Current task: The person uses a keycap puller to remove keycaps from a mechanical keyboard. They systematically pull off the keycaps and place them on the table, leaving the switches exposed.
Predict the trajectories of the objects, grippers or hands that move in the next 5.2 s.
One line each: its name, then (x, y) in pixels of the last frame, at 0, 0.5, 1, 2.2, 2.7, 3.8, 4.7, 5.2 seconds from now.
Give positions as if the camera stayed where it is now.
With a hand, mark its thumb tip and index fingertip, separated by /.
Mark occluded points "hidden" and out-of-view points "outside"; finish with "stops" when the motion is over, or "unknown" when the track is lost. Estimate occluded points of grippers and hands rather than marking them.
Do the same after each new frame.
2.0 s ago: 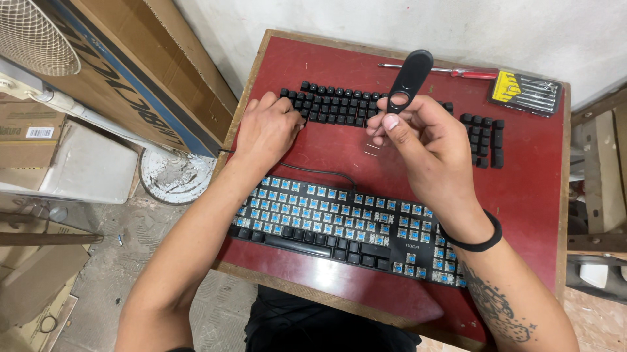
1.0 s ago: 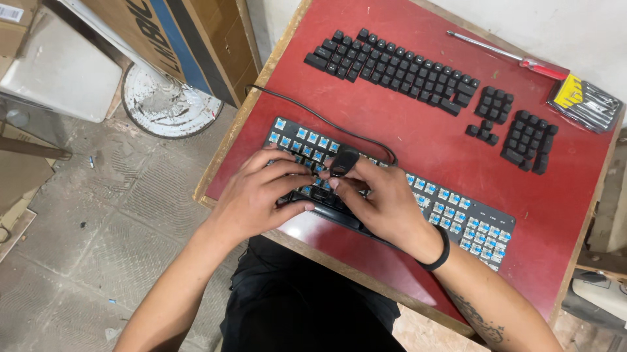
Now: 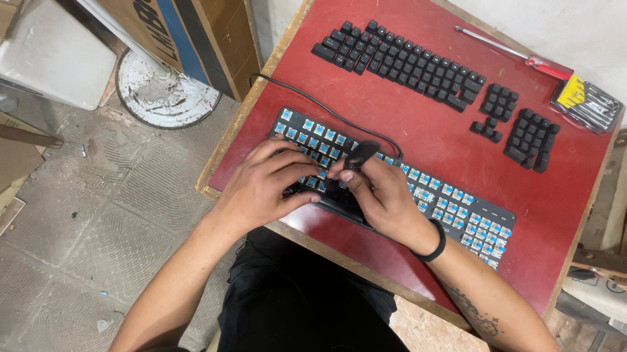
black keycap puller: (355, 161) (386, 123) (411, 109) (530, 68) (490, 82) (341, 185) (348, 187) (378, 146)
black keycap: (333, 188) (362, 172) (380, 158) (365, 80) (371, 77) stops
left hand: (320, 194)/(317, 172) (355, 174)/(358, 167) (375, 165)/(379, 150) (371, 74)/(359, 74) (368, 81)/(360, 76) (321, 196)/(320, 181) (320, 196)/(319, 181) (326, 193)/(326, 176)
right hand: (346, 170)/(333, 167) (375, 146)/(360, 141) (394, 130)/(379, 121) (499, 91)/(482, 80) (462, 109)/(454, 89) (337, 191)/(340, 195) (341, 189)/(330, 192) (366, 167)/(353, 158)

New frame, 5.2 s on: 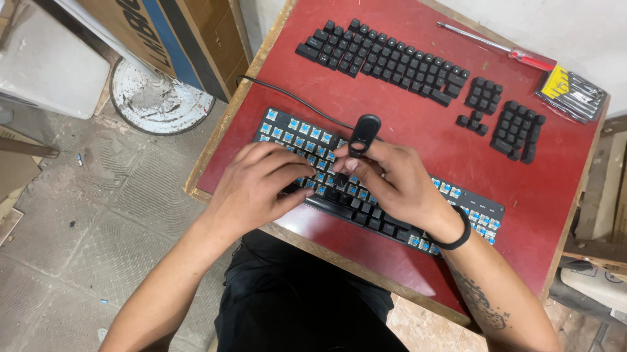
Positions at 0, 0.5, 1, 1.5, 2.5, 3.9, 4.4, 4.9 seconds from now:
black keycap puller: (361, 141) (367, 121) (409, 94) (464, 73) (480, 71) (340, 178) (343, 184) (360, 164)
black keycap: (340, 181) (350, 173) (348, 157) (355, 99) (356, 78) (364, 76) stops
left hand: (313, 190)/(313, 172) (350, 179)/(351, 167) (355, 161)/(359, 149) (347, 107)/(353, 94) (353, 76)/(350, 76) (317, 162)/(317, 154) stops
right hand: (350, 162)/(336, 154) (359, 147)/(345, 142) (395, 118)/(381, 105) (449, 98)/(432, 84) (467, 94)/(444, 90) (337, 185)/(342, 202) (335, 188)/(327, 195) (352, 177)/(341, 177)

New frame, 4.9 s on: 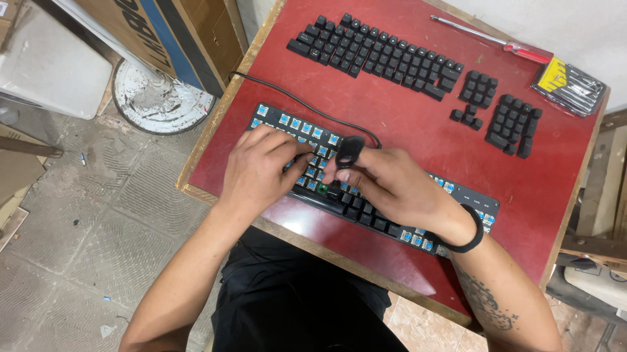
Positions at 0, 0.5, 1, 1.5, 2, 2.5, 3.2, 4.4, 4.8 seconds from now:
black keycap puller: (347, 156) (363, 118) (373, 109) (385, 101) (390, 116) (392, 112) (385, 140) (416, 134) (414, 135)
black keycap: (334, 186) (357, 177) (360, 163) (354, 156) (351, 145) (343, 132) (341, 122) (361, 128) (358, 132)
blue keyboard switch: hidden hidden hidden hidden (350, 150) (336, 136) (337, 124) (357, 135) (347, 149)
left hand: (307, 154)/(308, 149) (350, 177)/(353, 170) (354, 163)/(354, 160) (353, 160)/(358, 147) (340, 159)/(330, 138) (328, 141)/(329, 127) (329, 131)/(335, 114) (356, 129)/(352, 125) (353, 134)/(349, 132)
right hand: (338, 170)/(328, 170) (360, 140)/(345, 137) (365, 130)/(354, 131) (370, 123)/(356, 110) (369, 130)/(348, 124) (373, 124)/(361, 111) (366, 134)/(350, 125) (350, 141)/(353, 125) (348, 145)/(349, 130)

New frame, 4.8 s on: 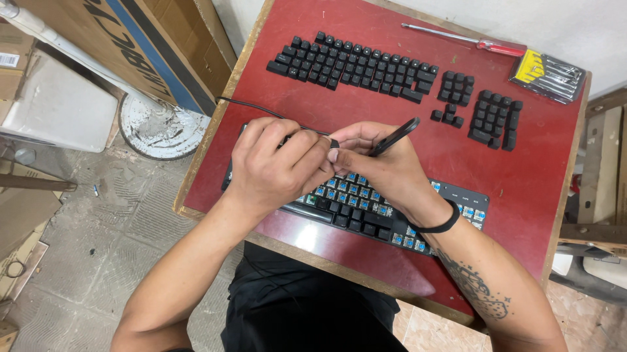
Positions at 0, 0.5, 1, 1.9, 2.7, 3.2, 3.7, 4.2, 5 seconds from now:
black keycap puller: (389, 141) (385, 142) (401, 131) (396, 136) (397, 136) (397, 135) (378, 152) (378, 133) (406, 114)
black keycap: (333, 144) (331, 150) (348, 135) (343, 140) (344, 138) (341, 137) (330, 149) (327, 136) (341, 91)
blue keyboard switch: (322, 161) (314, 176) (306, 191) hidden hidden hidden (309, 202) stops
left hand: (324, 146)/(321, 145) (325, 157)/(318, 156) (307, 194)/(311, 185) (312, 203)/(308, 199) (308, 201)/(300, 195) (309, 200)/(310, 175) (316, 167)/(318, 154) (321, 138)/(321, 134) (334, 93)/(332, 92)
right hand: (326, 157)/(327, 142) (325, 164)/(326, 148) (338, 148)/(340, 133) (336, 155)/(335, 137) (337, 153)/(336, 136) (336, 152)/(336, 134) (337, 163)/(330, 139) (348, 146)/(335, 119) (375, 133)/(377, 89)

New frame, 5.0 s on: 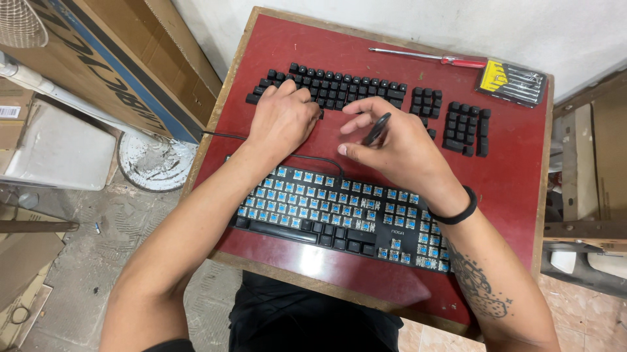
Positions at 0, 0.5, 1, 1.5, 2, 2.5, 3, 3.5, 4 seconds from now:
black keycap puller: (374, 132) (370, 116) (327, 160) (314, 201) (315, 216) (315, 217) (338, 186) (349, 144) (320, 170)
black keycap: hidden hidden (305, 226) (305, 226) (307, 222) (310, 218) (312, 214) (312, 184) (313, 192)
left hand: (313, 116)/(311, 115) (311, 116)/(311, 114) (301, 143)/(292, 142) (295, 226)/(287, 218) (301, 236)/(289, 222) (302, 236)/(290, 223) (299, 231)/(289, 217) (307, 189)/(301, 183) (311, 188)/(306, 183)
right hand: (348, 152)/(345, 112) (350, 144)/(341, 126) (321, 174)/(304, 169) (310, 214)/(297, 204) (309, 222)/(299, 222) (308, 220)/(297, 218) (327, 198)/(316, 194) (332, 162)/(327, 147) (308, 190)/(310, 183)

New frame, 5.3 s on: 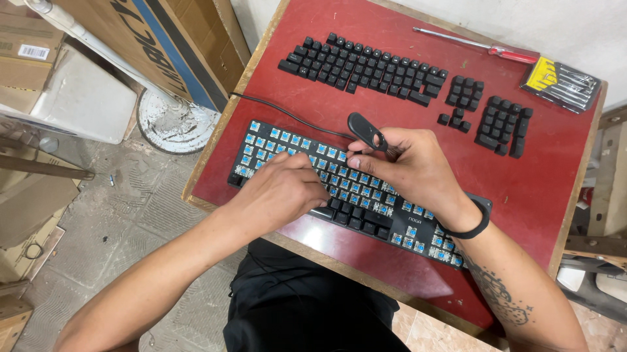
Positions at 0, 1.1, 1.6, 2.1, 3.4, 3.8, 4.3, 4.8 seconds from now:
black keycap puller: (372, 137) (357, 140) (394, 104) (434, 88) (378, 150) (349, 176) (345, 193) (340, 199)
black keycap: (351, 156) (351, 159) (347, 147) (357, 116) (360, 92) stops
left hand: (326, 201)/(322, 200) (339, 175)/(343, 155) (347, 152)/(346, 140) (358, 114)/(348, 113) (337, 178)/(328, 173) (325, 206)/(321, 199) (322, 207)/(319, 200) (320, 205)/(315, 203)
right hand: (349, 161)/(348, 146) (342, 177)/(347, 120) (372, 139)/(387, 84) (444, 103)/(429, 81) (367, 167)/(364, 146) (340, 190)/(333, 180) (336, 202)/(325, 193) (328, 203)/(323, 197)

